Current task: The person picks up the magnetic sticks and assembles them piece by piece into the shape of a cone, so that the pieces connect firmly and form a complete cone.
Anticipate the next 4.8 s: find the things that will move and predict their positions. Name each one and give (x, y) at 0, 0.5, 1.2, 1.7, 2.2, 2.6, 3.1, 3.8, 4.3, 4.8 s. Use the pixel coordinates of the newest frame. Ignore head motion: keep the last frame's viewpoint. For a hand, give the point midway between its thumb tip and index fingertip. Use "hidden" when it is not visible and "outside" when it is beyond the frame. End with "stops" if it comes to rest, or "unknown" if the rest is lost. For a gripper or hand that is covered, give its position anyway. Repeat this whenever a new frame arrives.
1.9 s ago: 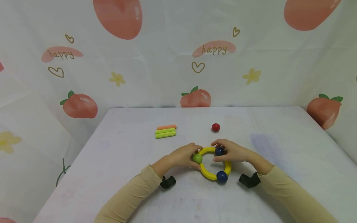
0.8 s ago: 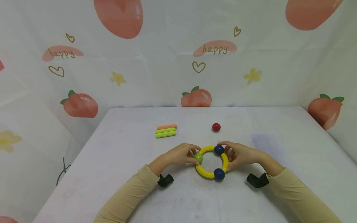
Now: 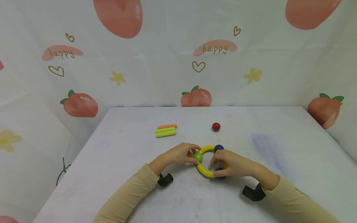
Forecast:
yellow magnetic ring with blue and green balls: (212, 162) (212, 162) (212, 161) (208, 157) (207, 153) stops
lime green magnetic stick: (166, 134) (166, 134) (166, 134) (166, 134) (166, 134) (166, 134) (166, 134) (167, 134) (167, 135) (175, 137)
left hand: (199, 158) (200, 156) (199, 155) (195, 147) (194, 144) (194, 145) (176, 132) (166, 134) (166, 136) (175, 136)
right hand: (211, 173) (208, 179) (214, 155) (216, 156) (214, 153) stops

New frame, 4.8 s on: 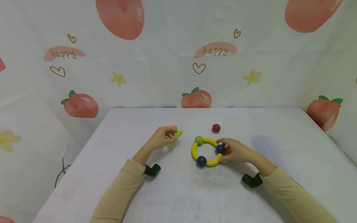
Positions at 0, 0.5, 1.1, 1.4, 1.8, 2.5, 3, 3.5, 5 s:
lime green magnetic stick: (176, 138) (189, 145) (198, 150) (199, 151) (199, 150) (199, 151) (199, 151) (199, 151) (204, 157)
left hand: (175, 137) (188, 145) (197, 151) (198, 152) (198, 152) (189, 147) (170, 134) (164, 131) (166, 138)

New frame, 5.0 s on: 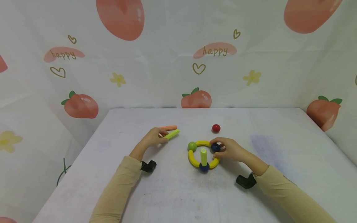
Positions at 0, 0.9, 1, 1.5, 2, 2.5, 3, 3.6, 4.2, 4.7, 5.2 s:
lime green magnetic stick: (204, 157) (206, 158) (206, 158) (206, 158) (206, 159) (214, 153) (213, 149) (215, 146) (218, 138) stops
lime green magnetic stick: (170, 136) (190, 133) (191, 133) (192, 138) (192, 138) (191, 141) (190, 141) (191, 144) (200, 150) stops
left hand: (166, 138) (187, 139) (188, 139) (191, 143) (190, 143) (190, 145) (188, 149) (189, 152) (197, 158) (181, 138) (164, 128)
right hand: (211, 151) (216, 156) (216, 156) (216, 156) (215, 165) (216, 153) (215, 152) (212, 155) (214, 146) stops

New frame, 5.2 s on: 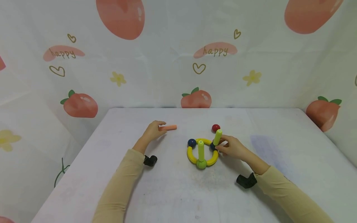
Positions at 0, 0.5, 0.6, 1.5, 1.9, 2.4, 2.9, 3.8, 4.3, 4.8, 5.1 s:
lime green magnetic stick: (218, 138) (217, 137) (217, 137) (217, 137) (217, 137) (218, 137) (218, 138) (212, 133) (213, 133) (211, 132) (209, 131)
orange magnetic stick: (168, 128) (170, 129) (172, 129) (188, 130) (191, 132) (191, 135) (191, 135) (181, 139) (183, 139) stops
left hand: (164, 128) (165, 132) (167, 133) (187, 136) (190, 138) (191, 140) (191, 142) (185, 148) stops
right hand: (214, 146) (214, 146) (214, 146) (214, 146) (214, 146) (214, 146) (214, 146) (212, 141) (216, 135) (218, 129) (217, 128)

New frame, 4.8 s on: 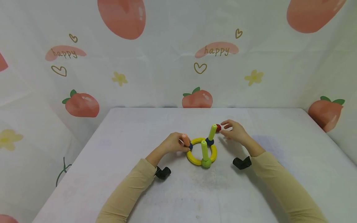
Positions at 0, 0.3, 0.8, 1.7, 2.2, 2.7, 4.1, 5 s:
orange magnetic stick: (186, 140) (186, 140) (187, 140) (187, 140) (188, 140) (188, 140) (189, 140) (196, 139)
red magnetic ball: (218, 128) (217, 128) (217, 128) (219, 123) (222, 120) (218, 121) (212, 124) (204, 131)
left hand: (188, 149) (186, 148) (187, 148) (187, 148) (187, 148) (188, 147) (189, 142) (195, 141)
right hand: (220, 129) (218, 128) (215, 128) (217, 122) (220, 120) (216, 121) (212, 123) (202, 131)

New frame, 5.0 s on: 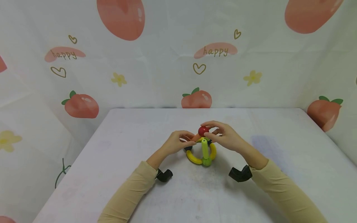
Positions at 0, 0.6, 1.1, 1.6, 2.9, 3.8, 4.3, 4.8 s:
yellow magnetic ring with blue and green balls: (201, 151) (201, 151) (201, 151) (201, 151) (203, 150) (204, 143) (205, 143) (205, 140)
lime green magnetic stick: (205, 149) (205, 149) (205, 148) (205, 146) (208, 145) (212, 135) stops
orange magnetic stick: (196, 139) (196, 138) (196, 138) (195, 138) (197, 138) (199, 134) stops
red magnetic ball: (204, 131) (203, 131) (203, 131) (203, 130) (205, 129) (206, 121) stops
right hand: (202, 131) (210, 139) (204, 152) (204, 149) (206, 145) (210, 136) (211, 145) (211, 143)

